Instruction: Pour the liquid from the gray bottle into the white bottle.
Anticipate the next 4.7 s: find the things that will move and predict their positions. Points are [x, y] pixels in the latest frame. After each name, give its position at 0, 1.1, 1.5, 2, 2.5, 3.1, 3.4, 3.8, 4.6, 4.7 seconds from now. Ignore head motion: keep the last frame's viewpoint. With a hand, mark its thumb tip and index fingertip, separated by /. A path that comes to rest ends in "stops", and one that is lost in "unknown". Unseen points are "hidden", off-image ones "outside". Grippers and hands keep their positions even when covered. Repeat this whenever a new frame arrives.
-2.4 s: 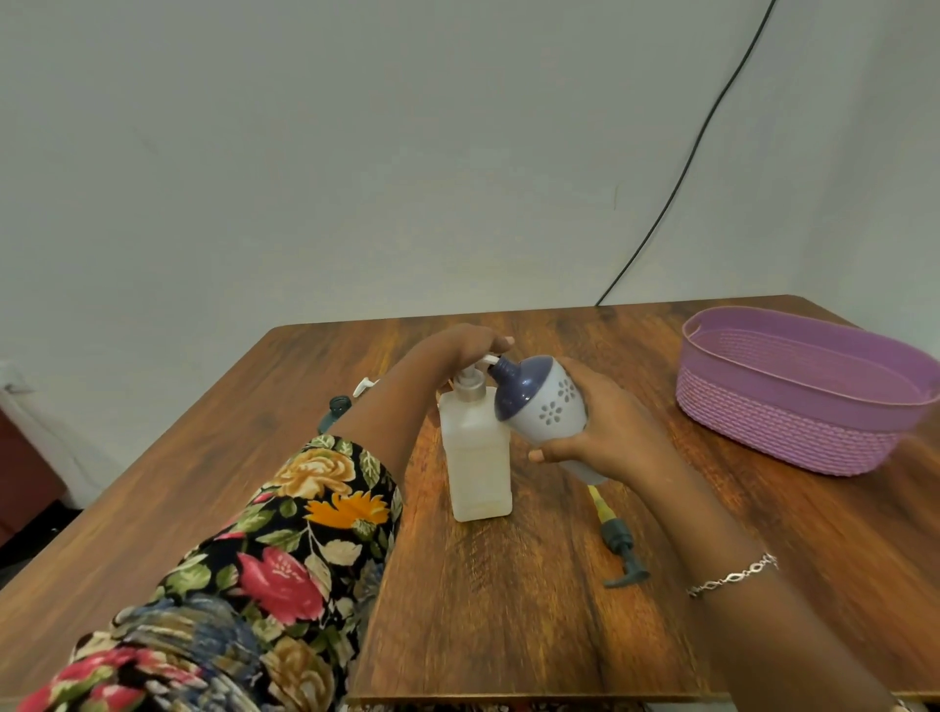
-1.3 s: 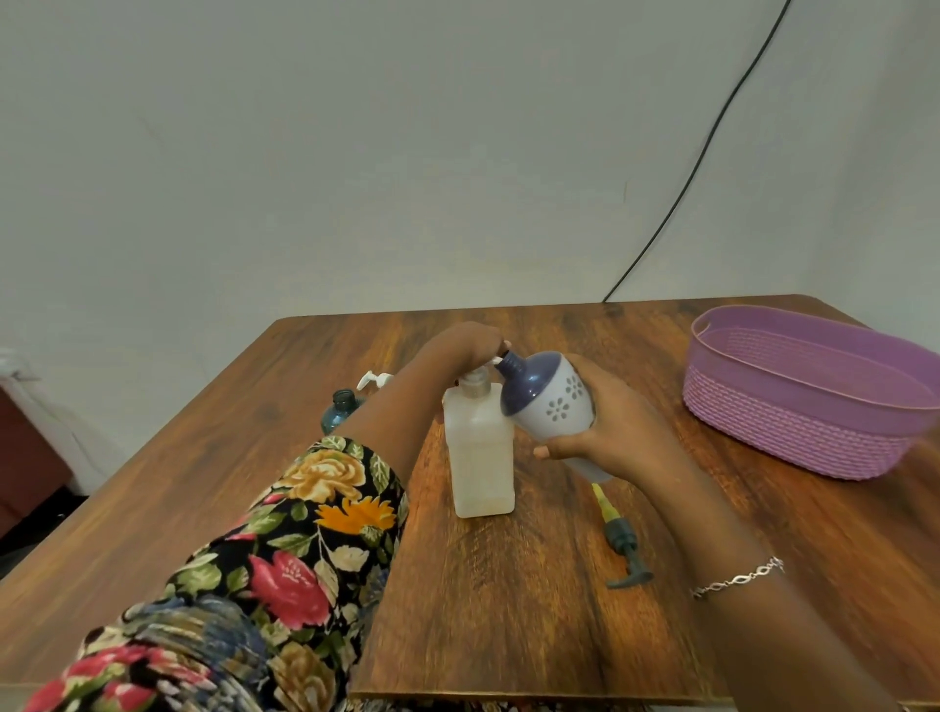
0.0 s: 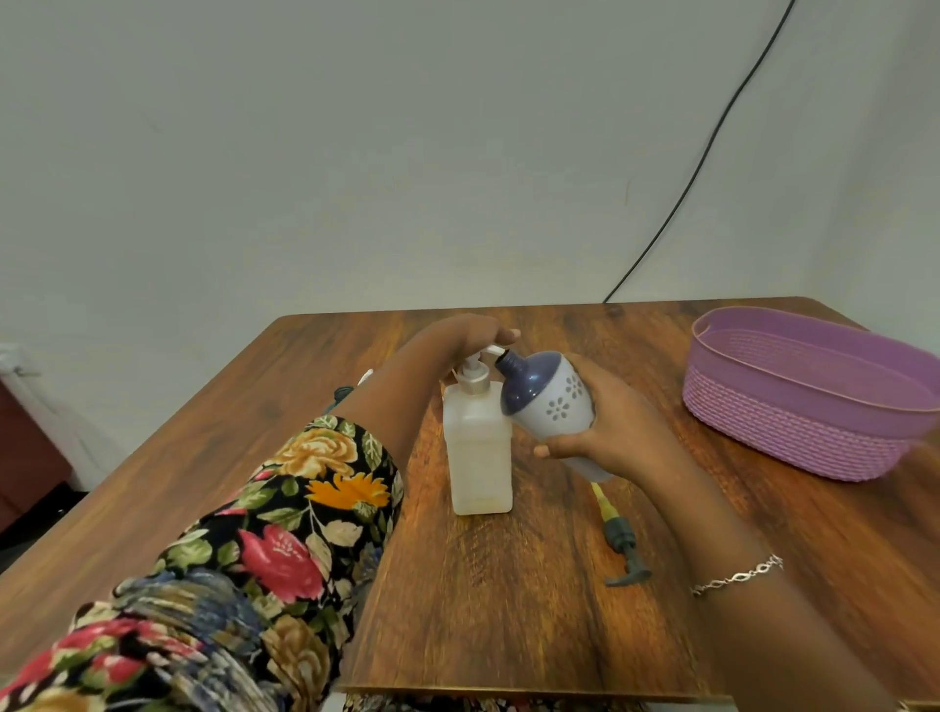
left hand: [520, 336]/[492, 355] [518, 334]/[490, 355] [503, 352]/[495, 351] [498, 338]/[490, 352] [500, 336]/[487, 345] [500, 347]/[491, 339] [517, 318]/[479, 346] [517, 323]/[484, 349] [514, 336]/[490, 350] [500, 345]/[493, 351]

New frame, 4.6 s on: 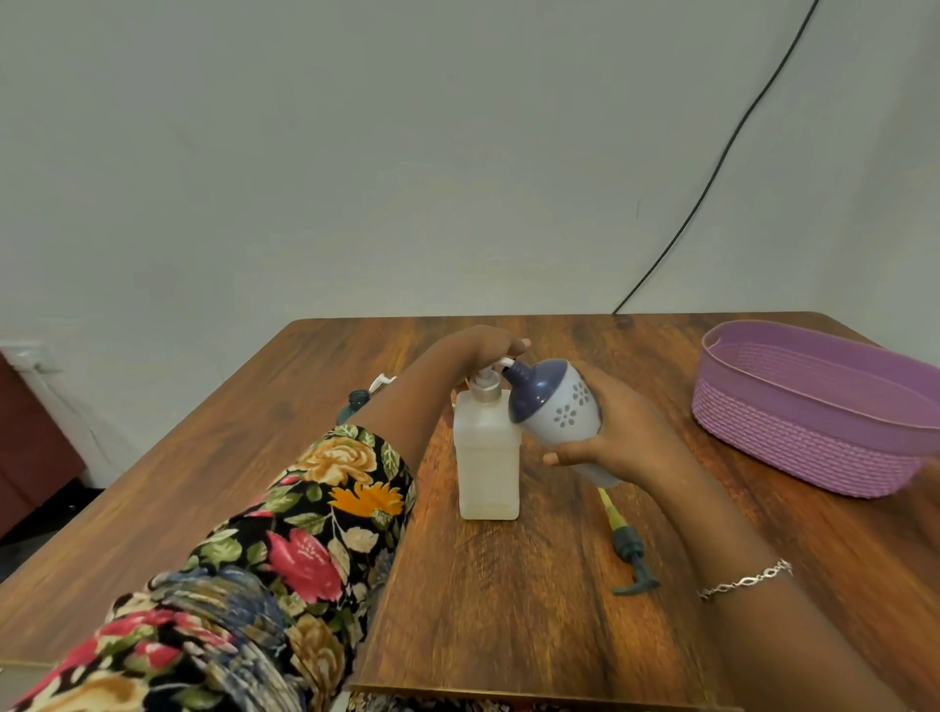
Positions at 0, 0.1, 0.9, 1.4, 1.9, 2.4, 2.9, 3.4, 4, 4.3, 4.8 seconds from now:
left hand: [529, 345]/[504, 358] [514, 353]/[506, 359] [538, 332]/[501, 357] [534, 330]/[498, 355] [533, 334]/[500, 357] [528, 343]/[502, 354] [519, 342]/[503, 362] [511, 337]/[499, 353] [509, 292]/[504, 341] [484, 277]/[514, 340] [538, 359]/[462, 321]

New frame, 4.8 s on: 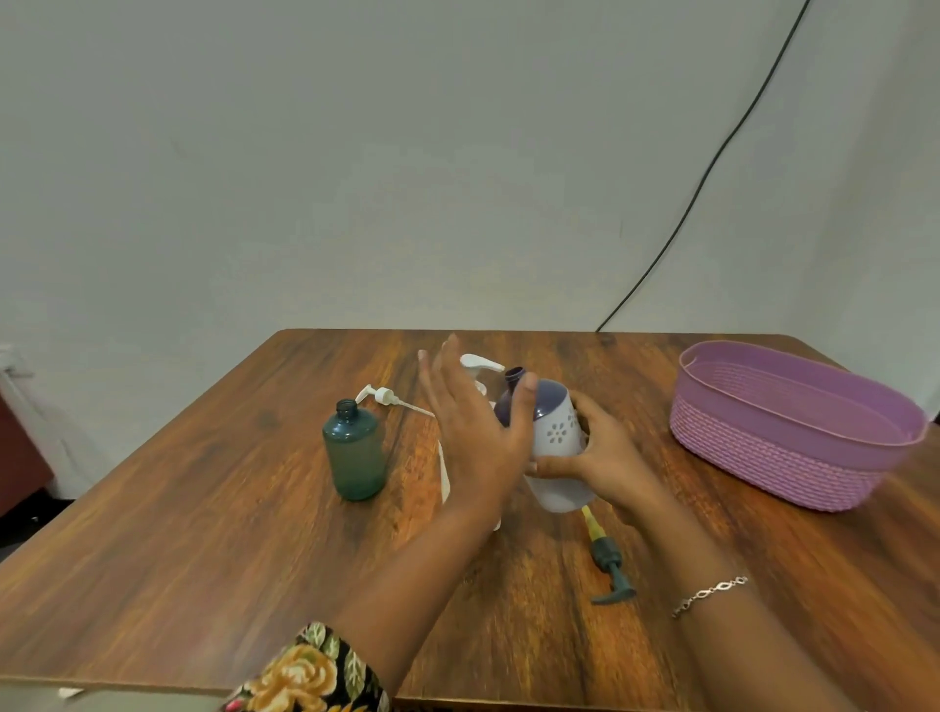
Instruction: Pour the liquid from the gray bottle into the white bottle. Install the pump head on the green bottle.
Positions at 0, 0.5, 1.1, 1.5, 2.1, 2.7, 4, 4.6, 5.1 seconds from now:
gray bottle with dark blue top and flower pattern: [554, 442] [570, 441] [680, 467] [716, 464] [706, 473] [709, 478] [620, 468] stops
green pump head with yellow tube: [605, 553] [605, 553] [605, 553] [605, 553] [605, 553] [605, 553] [605, 553] [621, 564] [610, 456]
left hand: [527, 371]/[454, 334] [596, 449]/[511, 384] [690, 474]/[616, 394] [716, 477]/[662, 399] [709, 486]/[656, 411] [708, 487]/[658, 415] [581, 449]/[556, 426] [574, 464]/[553, 440] [585, 445]/[573, 418]
right hand: [520, 463]/[540, 395] [548, 467]/[562, 403] [643, 499]/[660, 420] [670, 497]/[698, 430] [660, 498]/[689, 441] [660, 501]/[690, 441] [609, 477]/[585, 457] [621, 556]/[581, 543] [610, 466]/[594, 435]

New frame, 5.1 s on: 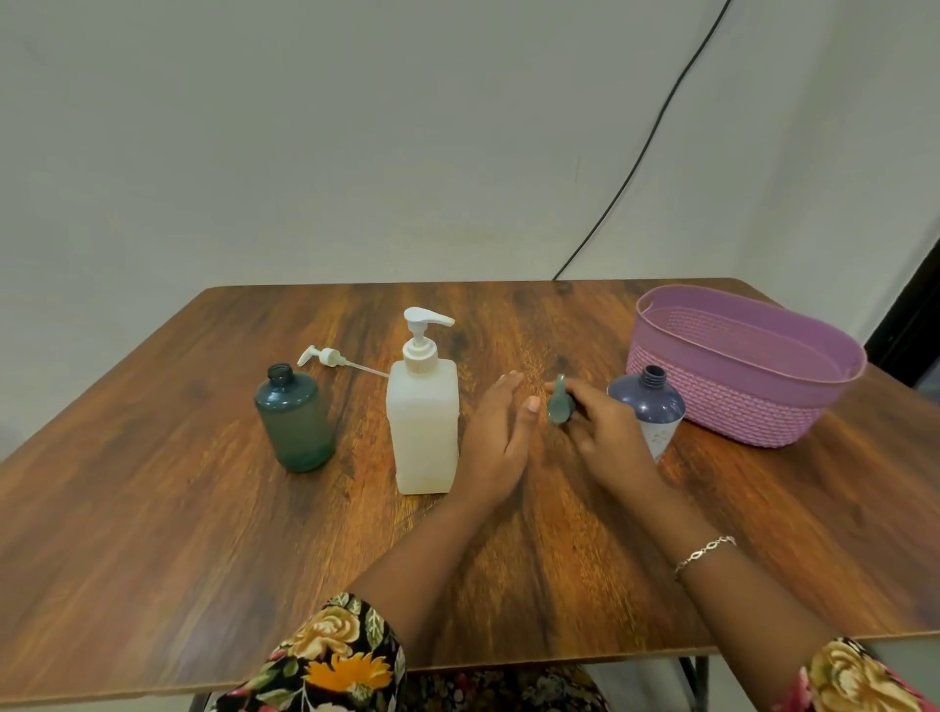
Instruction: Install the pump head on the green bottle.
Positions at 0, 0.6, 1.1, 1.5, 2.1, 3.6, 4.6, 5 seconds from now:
green pump head with yellow tube: [561, 405] [501, 223] [287, 201] [238, 256] [245, 296] [276, 362] [268, 359] [267, 362]
left hand: [535, 396]/[523, 369] [431, 285]/[418, 253] [281, 364]/[233, 340] [316, 385]/[289, 364] [317, 388]/[292, 369] [313, 394]/[291, 367] stops
right hand: [562, 415]/[544, 385] [478, 238]/[491, 209] [272, 220]/[285, 187] [226, 278]/[236, 244] [232, 320]/[241, 282] [279, 379]/[276, 344] [269, 374]/[262, 340] [265, 375]/[262, 335]

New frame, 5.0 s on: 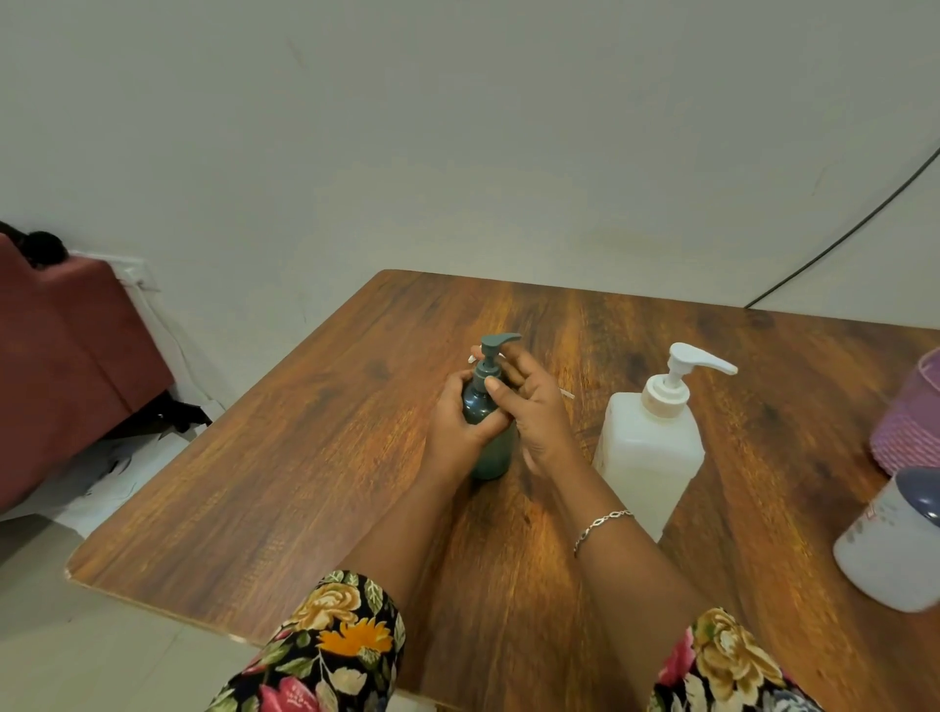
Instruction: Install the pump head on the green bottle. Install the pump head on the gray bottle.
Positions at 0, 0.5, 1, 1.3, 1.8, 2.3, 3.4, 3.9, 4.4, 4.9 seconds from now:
small white pump head with thin tube: [473, 357] [473, 357] [473, 357] [473, 357] [473, 357] [473, 357] [473, 357] [593, 315] [646, 287] [886, 203]
left hand: [513, 408]/[491, 376] [512, 409]/[495, 378] [509, 411]/[493, 376] [512, 408]/[498, 375] [549, 376]/[487, 295] [615, 321]/[577, 260] [542, 355]/[498, 341] [514, 340]/[499, 350] [535, 320]/[520, 315] [595, 269]/[590, 254]
right hand: [479, 383]/[483, 341] [468, 385]/[482, 346] [465, 383]/[483, 348] [469, 380]/[489, 340] [514, 316]/[547, 275] [631, 248]/[642, 226] [562, 337]/[551, 329] [527, 350]/[514, 356] [540, 331]/[537, 335] [597, 286]/[599, 268]

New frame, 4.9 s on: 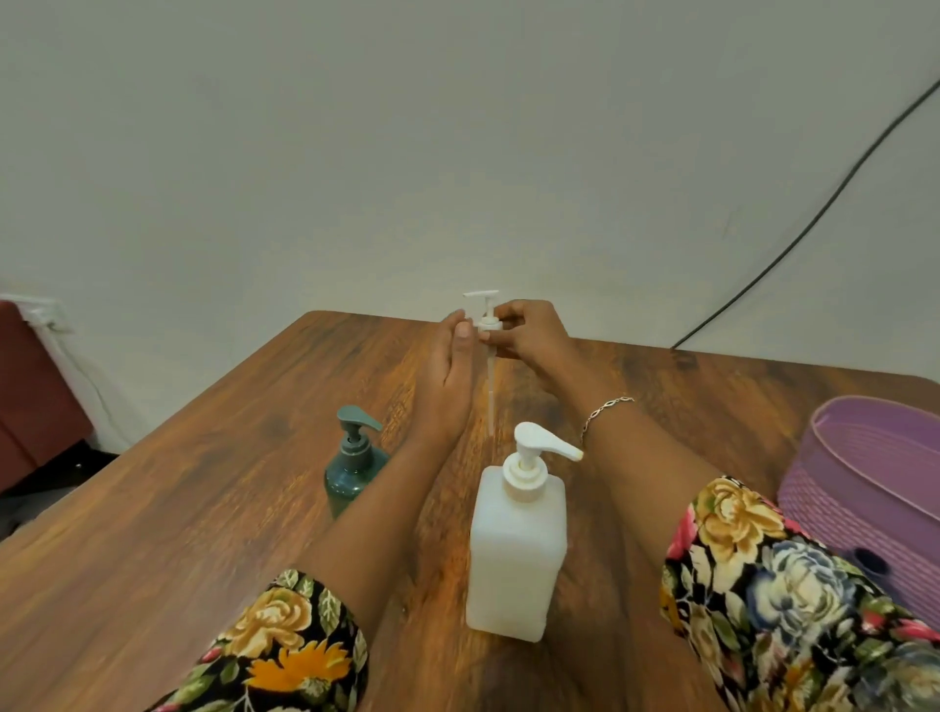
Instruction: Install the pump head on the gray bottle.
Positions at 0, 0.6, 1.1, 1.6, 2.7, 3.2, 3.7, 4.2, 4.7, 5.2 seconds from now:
small white pump head with thin tube: [489, 324] [670, 273] [830, 281] outside [883, 524] [869, 557] [868, 560] [870, 562] [864, 562] [855, 557]
left hand: [460, 324]/[464, 306] [683, 344]/[619, 285] [785, 414]/[727, 330] outside/[881, 492] [918, 640]/[848, 540] [913, 638]/[845, 537] [910, 638]/[841, 532] [909, 636]/[846, 542] [906, 637]/[839, 540] [902, 633]/[838, 546]
right hand: [479, 338]/[486, 317] [657, 292]/[658, 260] [807, 306]/[808, 268] outside [872, 546]/[860, 489] [842, 572]/[856, 527] [846, 558]/[838, 524] [855, 558]/[854, 507] [864, 549]/[863, 506] [855, 556]/[844, 507]

